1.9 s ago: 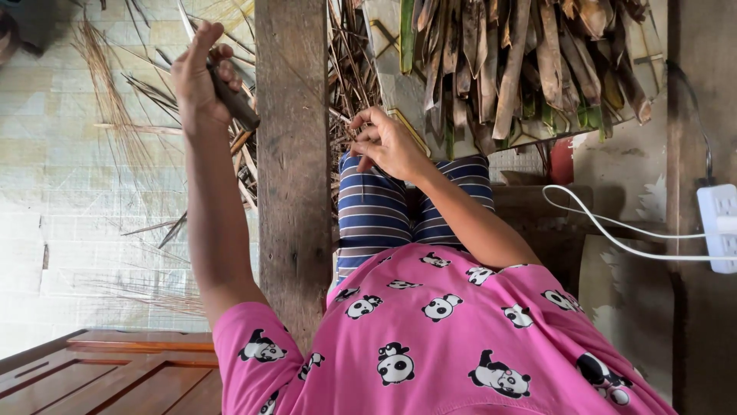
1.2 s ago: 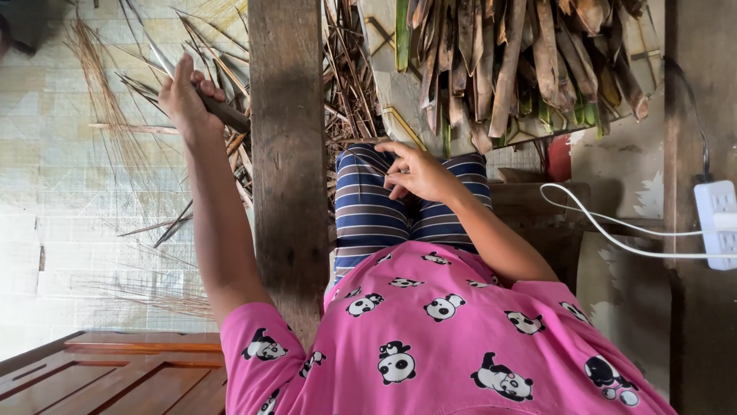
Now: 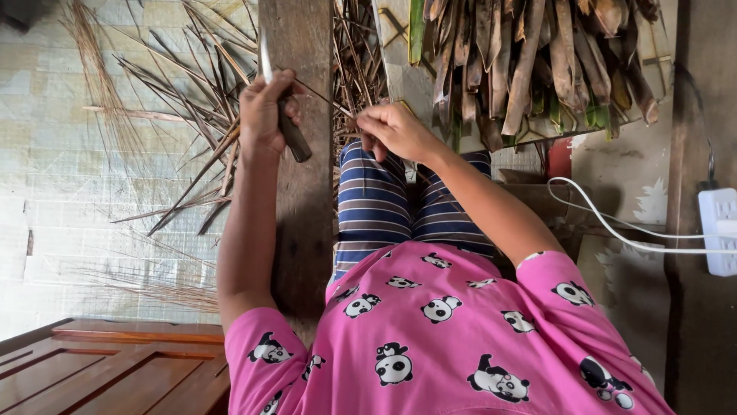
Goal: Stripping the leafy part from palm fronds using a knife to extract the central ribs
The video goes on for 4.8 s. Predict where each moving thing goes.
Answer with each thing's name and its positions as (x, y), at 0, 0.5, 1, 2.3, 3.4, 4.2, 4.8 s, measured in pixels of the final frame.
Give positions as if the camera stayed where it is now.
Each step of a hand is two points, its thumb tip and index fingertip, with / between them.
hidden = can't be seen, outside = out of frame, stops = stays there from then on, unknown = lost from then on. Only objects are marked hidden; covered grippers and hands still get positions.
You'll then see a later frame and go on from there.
knife with dark wooden handle: (278, 104) (304, 116) (288, 115) (302, 123) (301, 127) (297, 129) (261, 118)
thin palm leaf rib: (359, 120) (354, 123) (349, 116) (351, 123) (349, 124) (348, 127) (343, 133)
left hand: (284, 72)/(287, 77) (318, 92)/(319, 93) (275, 85)/(283, 79) (301, 93)/(310, 73) (307, 97)/(312, 85) (302, 95)/(308, 88) (253, 78)/(258, 70)
right hand: (358, 125)/(352, 133) (331, 109)/(330, 119) (321, 100)/(319, 106) (323, 101)/(320, 97) (320, 96)/(318, 99) (315, 99)/(316, 101) (317, 120)/(315, 120)

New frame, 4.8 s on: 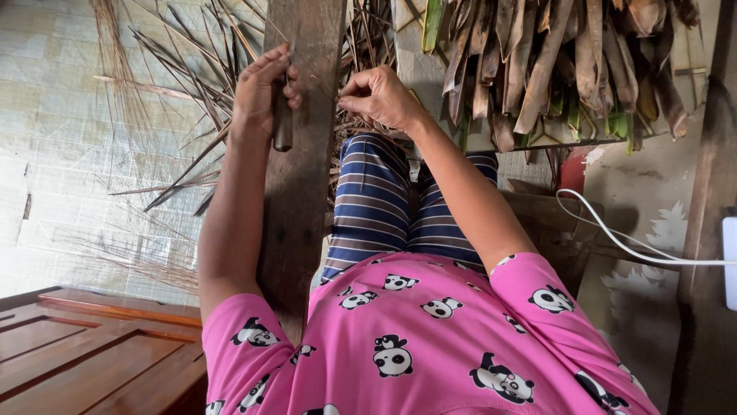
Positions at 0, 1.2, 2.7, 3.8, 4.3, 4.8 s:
knife with dark wooden handle: (282, 97) (278, 100) (203, 74) (297, 106) (184, 82) (301, 112)
left hand: (280, 55)/(286, 48) (284, 58)/(297, 48) (178, 40)/(176, 22) (307, 74)/(313, 70) (161, 35)/(161, 29) (313, 82)/(327, 74)
right hand: (339, 105)/(338, 105) (342, 97)/(344, 94) (341, 112)/(342, 111) (339, 102)/(341, 101) (342, 126)/(342, 124) (344, 96)/(344, 96)

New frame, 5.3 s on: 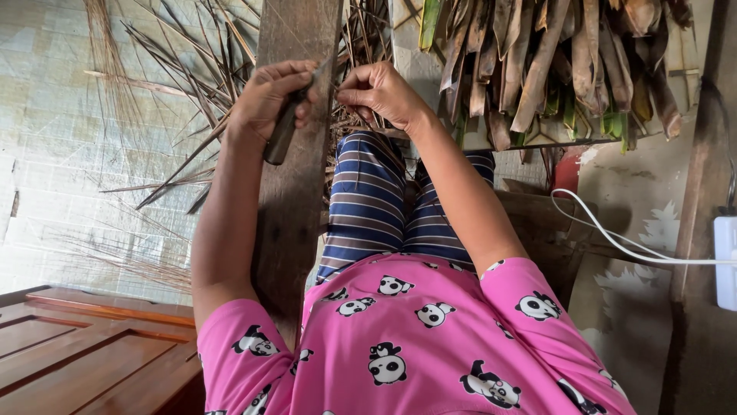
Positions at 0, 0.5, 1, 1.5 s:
knife with dark wooden handle: (295, 104) (233, 83) (202, 84) (307, 114)
left hand: (306, 72)/(312, 72) (230, 38)/(237, 33) (192, 33)/(201, 12) (318, 82)/(328, 77)
right hand: (338, 99)/(339, 100) (340, 121)/(340, 120) (343, 109)/(342, 110) (345, 91)/(345, 92)

